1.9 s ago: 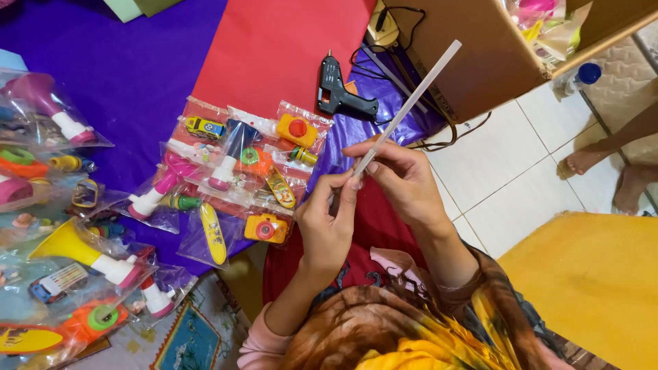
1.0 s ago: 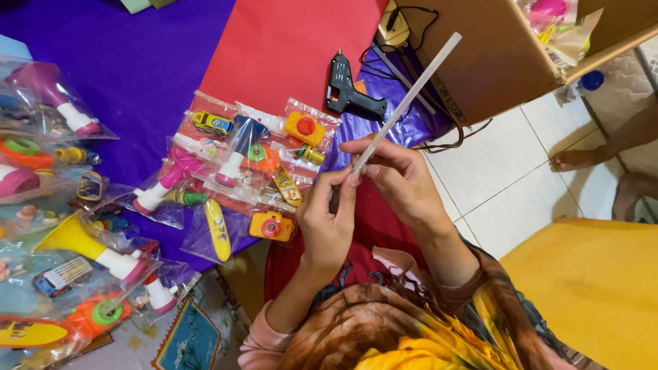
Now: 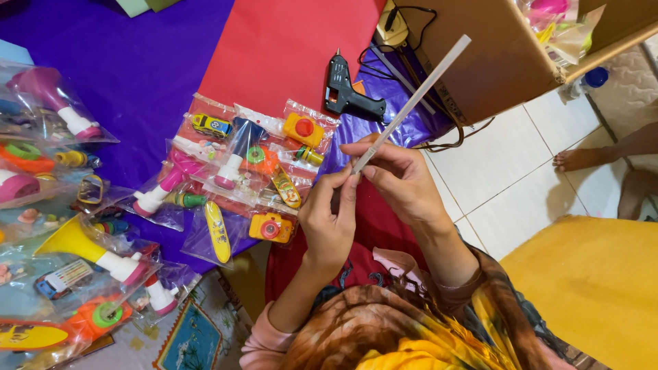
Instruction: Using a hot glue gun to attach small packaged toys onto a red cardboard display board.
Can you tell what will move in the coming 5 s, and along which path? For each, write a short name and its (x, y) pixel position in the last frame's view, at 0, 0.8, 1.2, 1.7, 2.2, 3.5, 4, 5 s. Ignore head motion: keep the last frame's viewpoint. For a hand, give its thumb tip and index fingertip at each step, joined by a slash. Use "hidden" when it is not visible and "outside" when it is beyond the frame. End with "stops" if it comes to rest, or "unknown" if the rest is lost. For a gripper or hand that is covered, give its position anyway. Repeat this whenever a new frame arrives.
long translucent hot glue stick: (377, 144) (377, 145) (373, 143) (364, 141) (368, 142) (361, 140) stops
left hand: (353, 177)/(351, 170) (353, 179)/(358, 168) (349, 178)/(355, 167) (348, 177)/(351, 165) (350, 180)/(363, 174) (341, 172)/(363, 185) (341, 173)/(347, 169) (351, 175)/(346, 171)
right hand: (362, 172)/(345, 149) (364, 172)/(349, 147) (363, 174)/(346, 147) (365, 151)/(361, 156) (373, 149)/(363, 161) (370, 155)/(364, 169) (366, 153)/(360, 164) (352, 171)/(355, 154)

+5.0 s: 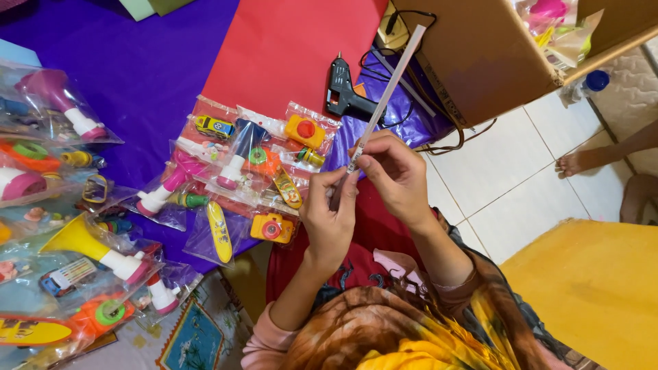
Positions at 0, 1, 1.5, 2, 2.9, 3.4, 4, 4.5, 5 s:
long translucent hot glue stick: (365, 138) (356, 140) (350, 145) (353, 146) (356, 152) (355, 153) (364, 149) (365, 154) (341, 149)
left hand: (353, 174)/(348, 169) (336, 167)/(350, 175) (333, 163)/(350, 180) (343, 169)/(345, 165) (340, 176)/(355, 184) (338, 177)/(350, 192) (345, 184)/(347, 181) (343, 185)/(351, 185) (323, 181)/(332, 185)
right hand: (354, 169)/(357, 152) (360, 151)/(353, 161) (357, 151)/(350, 166) (358, 149)/(349, 166) (355, 168)/(363, 184) (351, 171)/(357, 191) (359, 165)/(364, 183) (370, 164)/(378, 183) (378, 160)/(364, 162)

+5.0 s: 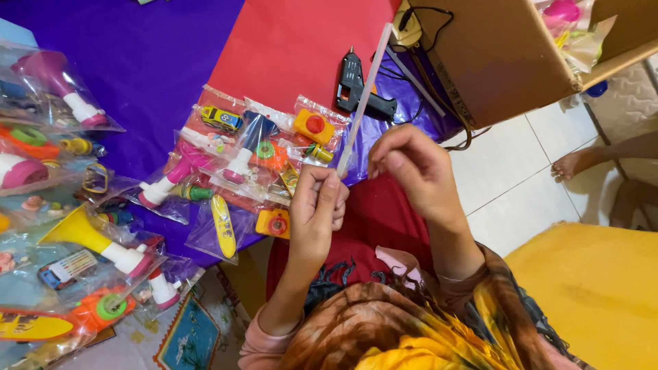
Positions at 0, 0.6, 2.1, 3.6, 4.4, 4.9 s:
long translucent hot glue stick: (350, 144) (363, 154) (349, 150) (354, 147) (341, 140) (344, 140)
left hand: (330, 176)/(339, 181) (344, 188)/(365, 201) (340, 186)/(356, 195) (339, 179)/(355, 185) (328, 164)/(345, 176) (331, 164)/(348, 171)
right hand: (388, 155)/(373, 157) (361, 182)/(358, 181) (351, 182)/(351, 173) (353, 168)/(358, 172) (346, 160)/(344, 158) (349, 154)/(349, 155)

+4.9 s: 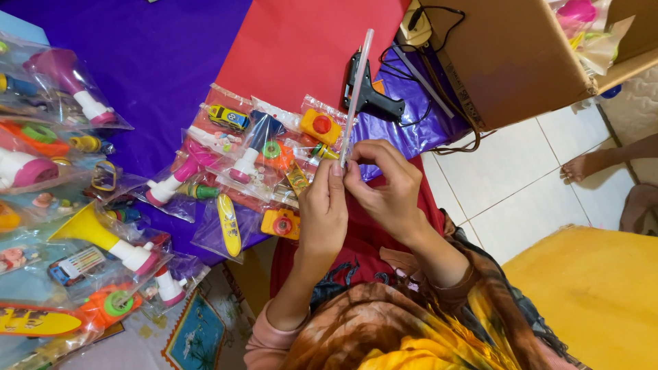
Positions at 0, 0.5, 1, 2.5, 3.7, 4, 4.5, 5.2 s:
long translucent hot glue stick: (345, 142) (340, 139) (341, 141) (319, 138) (324, 149) (323, 151) (325, 153) (322, 166)
left hand: (333, 166)/(349, 173) (331, 163)/(344, 170) (336, 165)/(349, 165) (320, 153)/(323, 154) (324, 168)/(328, 160) (325, 167)/(329, 163) (323, 171)/(326, 164) (324, 177)/(327, 176)
right hand: (351, 156)/(351, 157) (343, 162)/(341, 158) (347, 153)/(347, 156) (339, 162)/(335, 149) (353, 170)/(346, 161) (353, 173)/(345, 164) (350, 181)/(348, 167) (347, 188)/(340, 179)

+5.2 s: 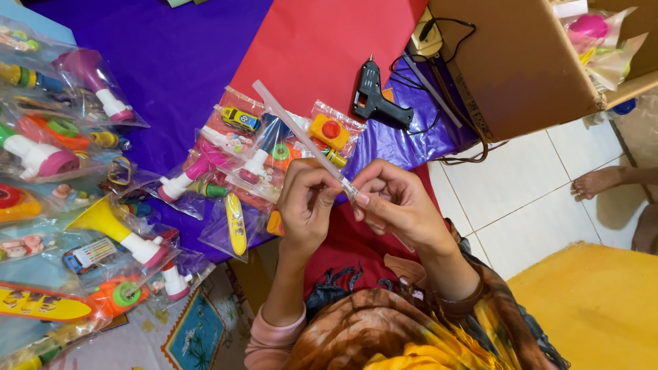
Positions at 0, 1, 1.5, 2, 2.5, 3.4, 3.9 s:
long translucent hot glue stick: (336, 173) (347, 148) (352, 139) (352, 137) (355, 140) (356, 144) (347, 146)
left hand: (338, 184)/(341, 182) (343, 165)/(353, 172) (331, 161)/(337, 152) (351, 165)/(357, 154) (354, 170)/(357, 160) (349, 168)/(340, 163) (350, 169)/(350, 174)
right hand: (359, 195)/(353, 186) (371, 165)/(370, 159) (369, 165)/(369, 156) (368, 167)/(368, 155) (370, 167)/(371, 157) (371, 170)/(368, 155) (366, 172)/(365, 159)

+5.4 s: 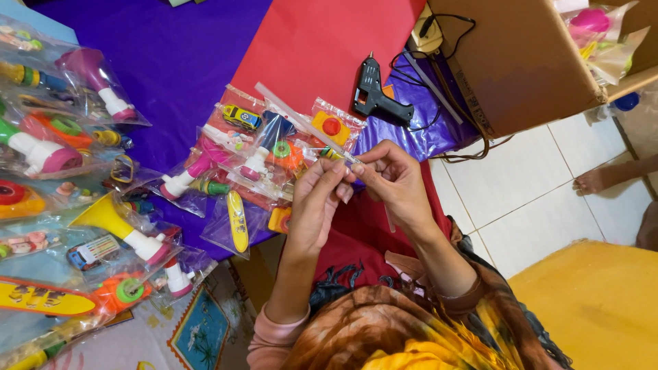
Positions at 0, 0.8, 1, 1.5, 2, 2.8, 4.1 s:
long translucent hot glue stick: (340, 150) (338, 149) (339, 146) (346, 142) (353, 137) (343, 148) (340, 148)
left hand: (339, 164)/(342, 172) (339, 160)/(338, 171) (331, 155)/(343, 164) (349, 162)/(352, 154) (355, 160)/(352, 150) (347, 160)/(347, 160) (341, 162)/(337, 161)
right hand: (357, 166)/(359, 156) (354, 165)/(357, 157) (357, 163)/(360, 156) (358, 155)/(362, 150) (354, 157)/(358, 149) (351, 158)/(349, 155) (350, 152)/(348, 152)

